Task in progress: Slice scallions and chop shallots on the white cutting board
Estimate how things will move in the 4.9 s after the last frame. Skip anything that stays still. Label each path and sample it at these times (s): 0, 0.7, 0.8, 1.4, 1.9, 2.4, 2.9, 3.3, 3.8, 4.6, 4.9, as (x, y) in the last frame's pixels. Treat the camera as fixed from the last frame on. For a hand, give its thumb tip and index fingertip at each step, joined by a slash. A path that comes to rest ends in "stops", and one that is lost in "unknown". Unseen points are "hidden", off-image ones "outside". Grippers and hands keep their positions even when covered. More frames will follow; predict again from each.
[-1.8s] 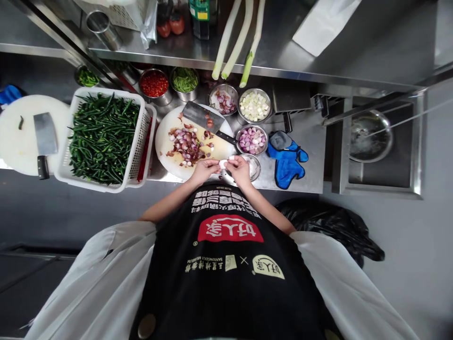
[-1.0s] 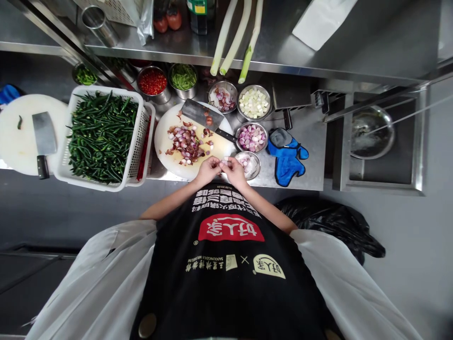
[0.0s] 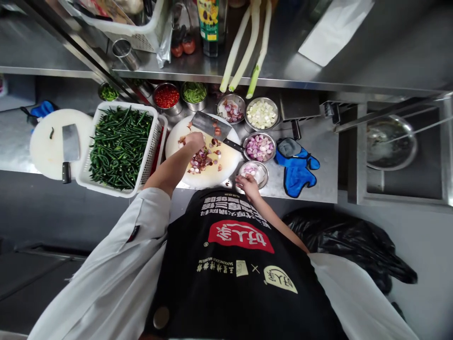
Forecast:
small shallot: hidden (231, 170) (227, 168) (225, 169) (226, 173) (226, 177) (228, 173) (230, 176) (253, 179) hidden hidden
left hand: (204, 145)/(201, 143) (229, 174)/(230, 170) (226, 173)/(228, 166) (224, 170)/(223, 168) (226, 175)/(227, 172) (227, 176)/(225, 175) (228, 175)/(227, 171) (226, 176)/(227, 175) (232, 119)/(229, 122) (207, 152)/(206, 145) (215, 151)/(212, 148)
right hand: (238, 176)/(244, 175) (228, 167)/(236, 168) (227, 168)/(234, 167) (226, 169)/(233, 164) (226, 173)/(234, 167) (226, 176)/(234, 171) (227, 173)/(234, 170) (232, 172)/(236, 170) (249, 178)/(253, 177) (235, 178)/(238, 178) (234, 175)/(239, 175)

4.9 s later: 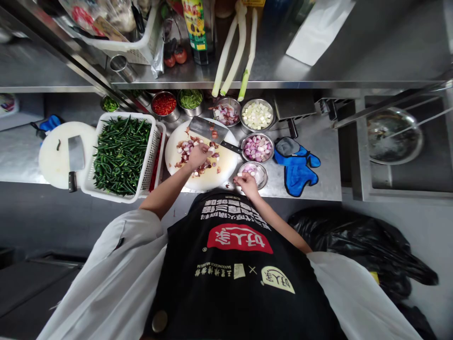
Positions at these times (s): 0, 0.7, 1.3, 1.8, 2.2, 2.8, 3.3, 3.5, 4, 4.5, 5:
small shallot: (207, 151) (229, 176) (230, 177) (238, 181) (252, 177) hidden hidden hidden hidden hidden hidden
small shallot: hidden hidden hidden hidden hidden hidden hidden hidden (213, 162) (228, 174) (230, 172)
left hand: (213, 154)/(210, 151) (228, 178)/(227, 176) (228, 179)/(229, 176) (228, 169)/(227, 169) (213, 141)/(210, 141) (207, 133)/(209, 133) (202, 162)/(204, 157) unknown
right hand: (233, 177)/(238, 177) (228, 175)/(235, 172) (228, 175)/(233, 174) (236, 177)/(241, 174) (249, 174)/(257, 174) (242, 177)/(248, 178) (237, 178)/(243, 177) (237, 179)/(243, 178) (228, 175)/(236, 174) (229, 172)/(236, 169) (231, 171)/(238, 170)

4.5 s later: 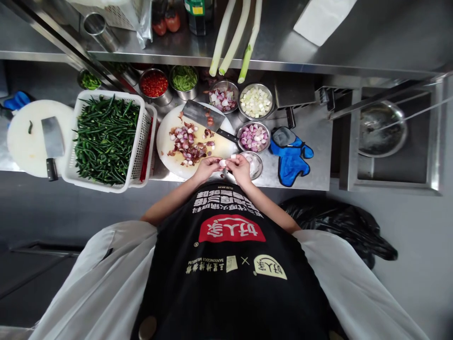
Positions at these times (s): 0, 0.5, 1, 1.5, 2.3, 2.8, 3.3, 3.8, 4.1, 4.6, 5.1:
small shallot: (223, 163) (225, 162) (227, 164) (232, 161) (229, 163) (227, 165) (228, 165) (228, 165) (236, 169) hidden hidden
left hand: (223, 165)/(223, 161) (224, 162)/(222, 161) (224, 162)/(219, 161) (224, 157)/(222, 160) (229, 163)/(224, 162) (228, 166)/(226, 163) (226, 166)/(225, 163) (227, 167)/(228, 163) (227, 161)/(225, 160) (222, 100)/(221, 100) (195, 140)/(195, 136)
right hand: (224, 161)/(232, 158) (226, 161)/(233, 159) (228, 160)/(234, 158) (229, 162)/(238, 157) (230, 163)/(238, 158) (228, 165)/(235, 160) (228, 164)/(235, 161) (228, 163)/(233, 160) (234, 163)/(238, 163) (246, 169)/(251, 171) (235, 168)/(239, 170)

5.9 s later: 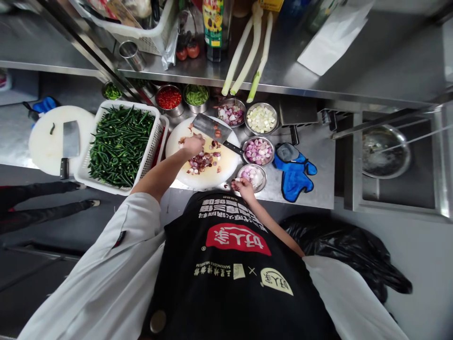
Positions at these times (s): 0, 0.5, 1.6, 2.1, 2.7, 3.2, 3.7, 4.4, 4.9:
small shallot: hidden (200, 139) (226, 174) (227, 174) (241, 177) hidden hidden hidden hidden
small shallot: hidden hidden hidden hidden hidden hidden (184, 151) (220, 170) (225, 174)
left hand: (199, 147)/(202, 145) (205, 143)/(204, 141) (224, 175)/(225, 172) (225, 175)/(224, 174) (211, 168)/(211, 169) (185, 149)/(179, 148) (188, 153)/(182, 151) (221, 172)/(218, 168) (225, 175)/(224, 172)
right hand: (233, 180)/(236, 182) (234, 181)/(238, 182) (228, 172)/(234, 170) (228, 172)/(233, 172) (235, 176)/(240, 173) (232, 181)/(234, 181) (229, 179)/(234, 179) (224, 168)/(230, 163) (226, 173)/(232, 170)

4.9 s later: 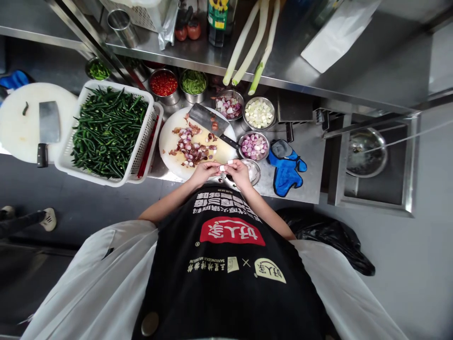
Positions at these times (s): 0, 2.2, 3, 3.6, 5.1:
small shallot: hidden hidden (191, 119) (225, 167) (228, 177)
left hand: (222, 169)/(221, 166) (195, 131)/(189, 128) (196, 123)/(194, 121) (224, 170)/(223, 165) (219, 168)/(213, 167)
right hand: (223, 166)/(228, 164) (231, 173)/(233, 174) (230, 174)/(233, 176) (226, 166)/(232, 164) (226, 173)/(230, 175)

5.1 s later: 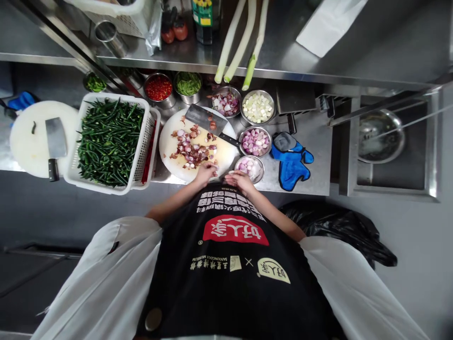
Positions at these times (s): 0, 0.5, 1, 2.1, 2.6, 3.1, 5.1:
small steel bowl of peeled shallots: (248, 170) (248, 170) (248, 170) (266, 173) (269, 175) (277, 175) (256, 173)
left hand: (220, 168)/(214, 167) (208, 167)/(202, 168) (218, 171)/(213, 173) unknown
right hand: (228, 172)/(232, 174) (234, 189)/(234, 188) (234, 186)/(229, 183) (273, 181)/(278, 177) (275, 185)/(281, 181) (281, 183)/(288, 180) (239, 176)/(242, 177)

